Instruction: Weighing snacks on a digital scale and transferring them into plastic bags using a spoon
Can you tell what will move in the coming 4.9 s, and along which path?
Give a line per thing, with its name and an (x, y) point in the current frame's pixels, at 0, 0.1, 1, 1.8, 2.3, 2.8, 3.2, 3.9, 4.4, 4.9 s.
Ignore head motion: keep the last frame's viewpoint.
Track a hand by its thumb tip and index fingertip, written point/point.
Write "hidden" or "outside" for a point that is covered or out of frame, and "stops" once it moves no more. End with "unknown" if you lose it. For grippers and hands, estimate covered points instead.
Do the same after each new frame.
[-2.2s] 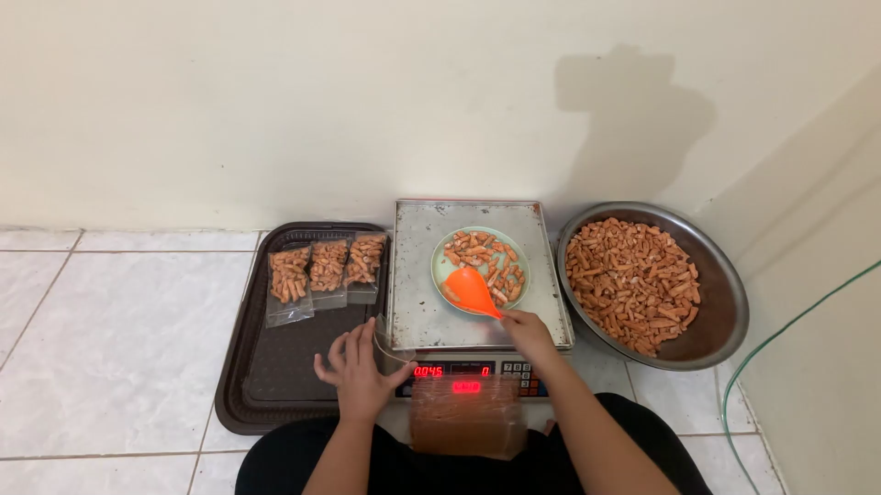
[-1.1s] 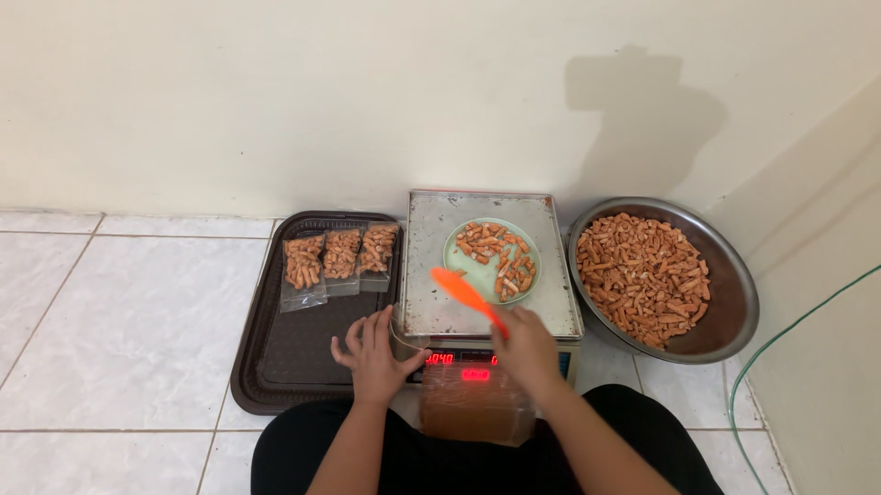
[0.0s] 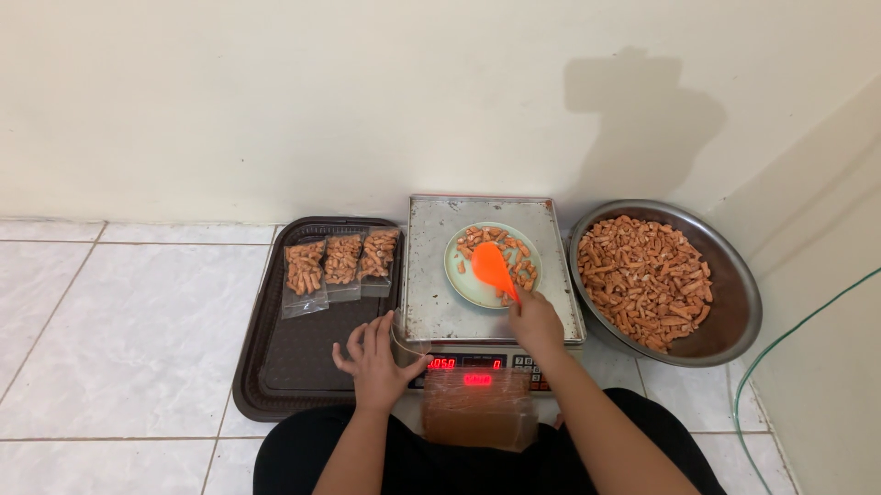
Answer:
orange plastic spoon: (493, 268) (486, 266) (479, 288) (434, 324) (441, 311) (490, 266) (472, 273) (442, 307) (506, 287) (527, 275)
open clear plastic bag: (409, 345) (408, 344) (408, 345) (386, 345) (400, 346) stops
orange snack stick: (427, 304) (427, 304) (427, 304) (416, 323) hidden hidden hidden hidden hidden hidden
left hand: (429, 358)/(391, 316) (429, 359)/(391, 316) (428, 359)/(391, 316) (396, 359)/(369, 318) (421, 357)/(385, 317) stops
right hand: (514, 301)/(516, 285) (509, 300)/(512, 281) (515, 322)/(503, 305) (471, 346)/(463, 340) (480, 352)/(467, 320) (516, 296)/(517, 274) (501, 305)/(498, 286) (484, 343)/(476, 321) (540, 325)/(533, 299) (555, 315)/(552, 293)

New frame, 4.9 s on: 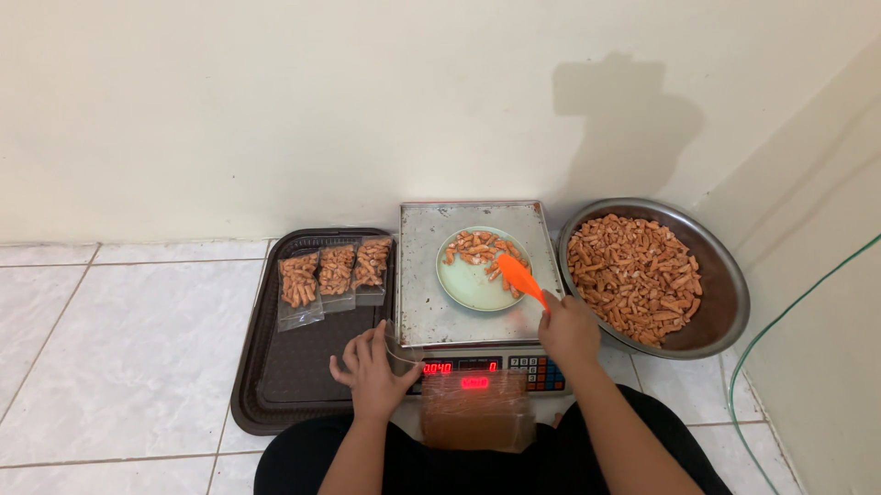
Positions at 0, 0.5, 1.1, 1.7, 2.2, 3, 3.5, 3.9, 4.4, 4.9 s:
orange plastic spoon: (519, 276) (504, 284) (469, 289) (462, 289) (464, 261) (469, 284) (466, 288) (485, 257) (476, 272) (470, 287)
right hand: (548, 314)/(544, 293) (532, 318)/(530, 296) (502, 315)/(496, 307) (498, 327)/(490, 298) (489, 297)/(487, 273) (512, 327)/(496, 311) (503, 336)/(491, 302) (513, 298)/(508, 271) (504, 306)/(498, 290) (515, 322)/(495, 308)

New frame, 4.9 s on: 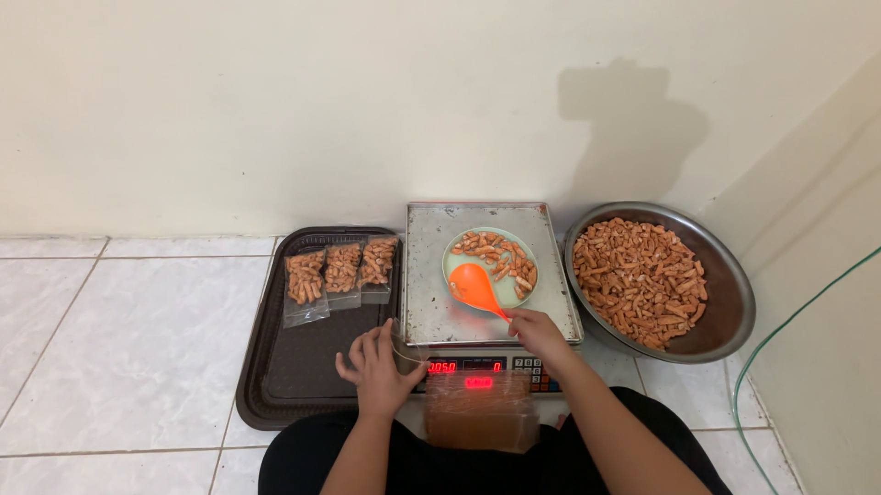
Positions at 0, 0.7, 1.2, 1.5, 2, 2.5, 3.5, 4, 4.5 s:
orange plastic spoon: (475, 289) (474, 282) (468, 259) (466, 267) (475, 291) (484, 278) (487, 293) (435, 328) (524, 288)
right hand: (519, 324)/(499, 311) (506, 325)/(497, 298) (492, 290)/(491, 271) (493, 300)/(487, 282) (520, 328)/(506, 315) (512, 318)/(507, 295) (532, 320)/(513, 312) (484, 360)/(467, 334) (557, 328)/(552, 307)

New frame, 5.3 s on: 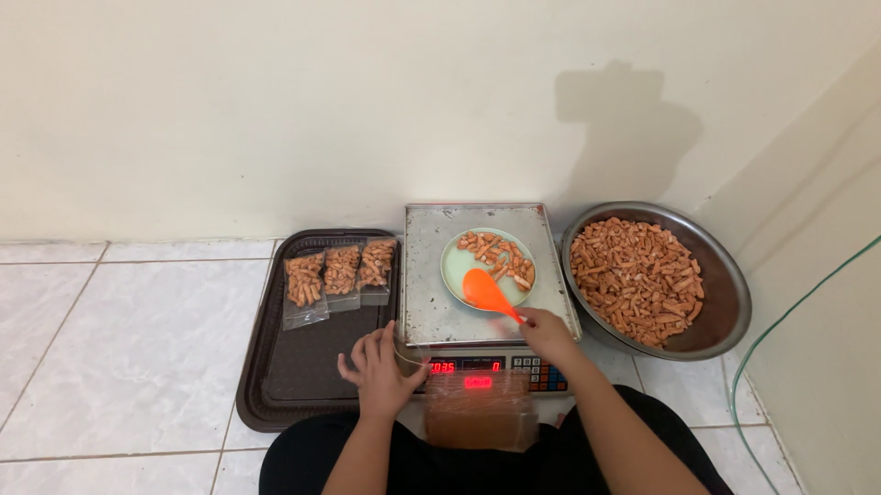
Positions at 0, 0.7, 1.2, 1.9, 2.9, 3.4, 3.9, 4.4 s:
orange plastic spoon: (486, 292) (456, 301) (443, 303) (434, 328) (387, 314) (378, 328) (367, 346) (366, 364)
open clear plastic bag: (410, 352) (411, 352) (393, 350) (394, 350) (312, 352) (305, 395) (296, 398) (294, 400)
orange snack stick: hidden hidden (422, 310) (402, 333) (358, 337) (358, 337) (358, 337) (357, 357)
left hand: (428, 365)/(393, 325) (427, 366)/(393, 325) (412, 363)/(374, 327) (413, 365)/(377, 329) (334, 359)/(291, 332) (355, 376)/(331, 344) (342, 373)/(315, 343) (337, 373)/(309, 344)
right hand: (526, 326)/(510, 310) (501, 343)/(483, 324) (470, 336)/(466, 317) (482, 358)/(458, 355) (415, 337)/(415, 328) (402, 324)/(403, 323) (367, 331)/(368, 335) (347, 341)/(349, 343)

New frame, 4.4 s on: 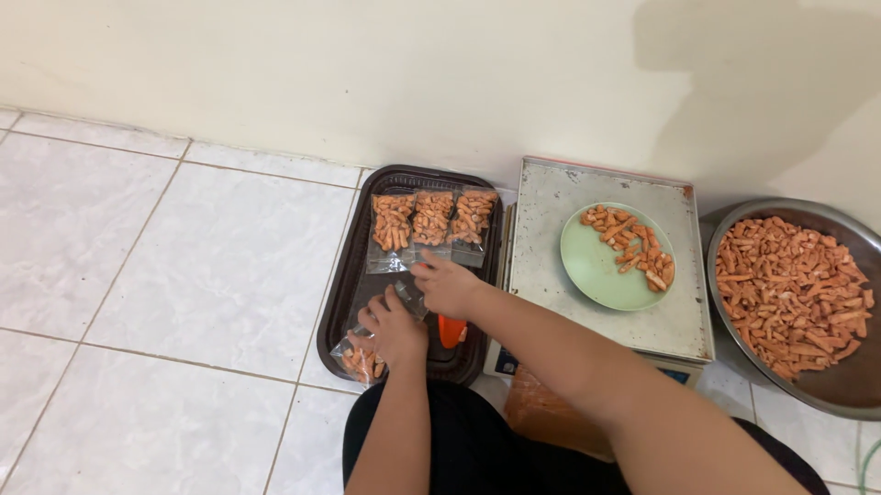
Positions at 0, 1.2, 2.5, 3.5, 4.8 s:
orange plastic spoon: (450, 326) (437, 343) (686, 279) (641, 261) (576, 265)
open clear plastic bag: (368, 344) (370, 320) (469, 316) (457, 310) (499, 314)
left hand: (414, 325)/(388, 289) (407, 311)/(373, 279) (489, 327)/(457, 281) (471, 322)/(446, 281) (526, 328)/(486, 280)
right hand: (433, 297)/(434, 299) (435, 313)/(438, 310) (734, 284)/(750, 282) (676, 243)/(681, 256) (615, 256)/(613, 254)

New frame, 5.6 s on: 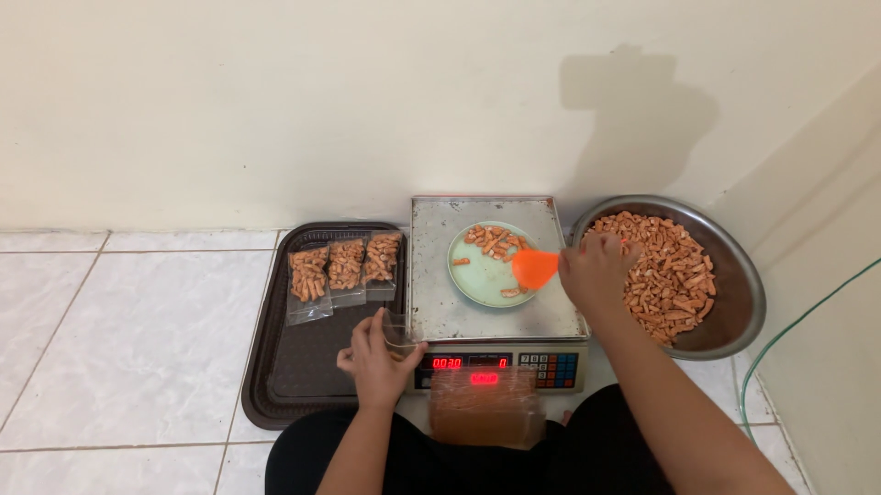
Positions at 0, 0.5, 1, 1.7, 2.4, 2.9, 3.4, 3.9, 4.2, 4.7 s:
orange plastic spoon: (537, 268) (514, 281) (483, 273) (472, 266) (450, 311) (443, 315) (448, 303) (451, 289) (441, 302) (448, 296)
open clear plastic bag: (396, 340) (398, 340) (394, 339) (399, 339) (383, 352) (384, 352) (387, 350) (381, 352) (380, 352) (368, 347)
left hand: (423, 346)/(382, 312) (423, 347)/(383, 313) (419, 348)/(380, 313) (422, 347)/(384, 313) (410, 350)/(378, 315) (413, 350)/(379, 315) (417, 351)/(383, 316) (406, 351)/(372, 316) (404, 350)/(373, 315) (389, 348)/(353, 312)
right hand: (573, 252)/(577, 266) (537, 269)/(540, 264) (511, 267)/(511, 268) (500, 259)/(501, 257) (476, 296)/(477, 297) (461, 297)/(464, 294) (478, 288)/(476, 290) (484, 288)/(483, 290) (468, 292)/(469, 297) (478, 293)/(481, 294)

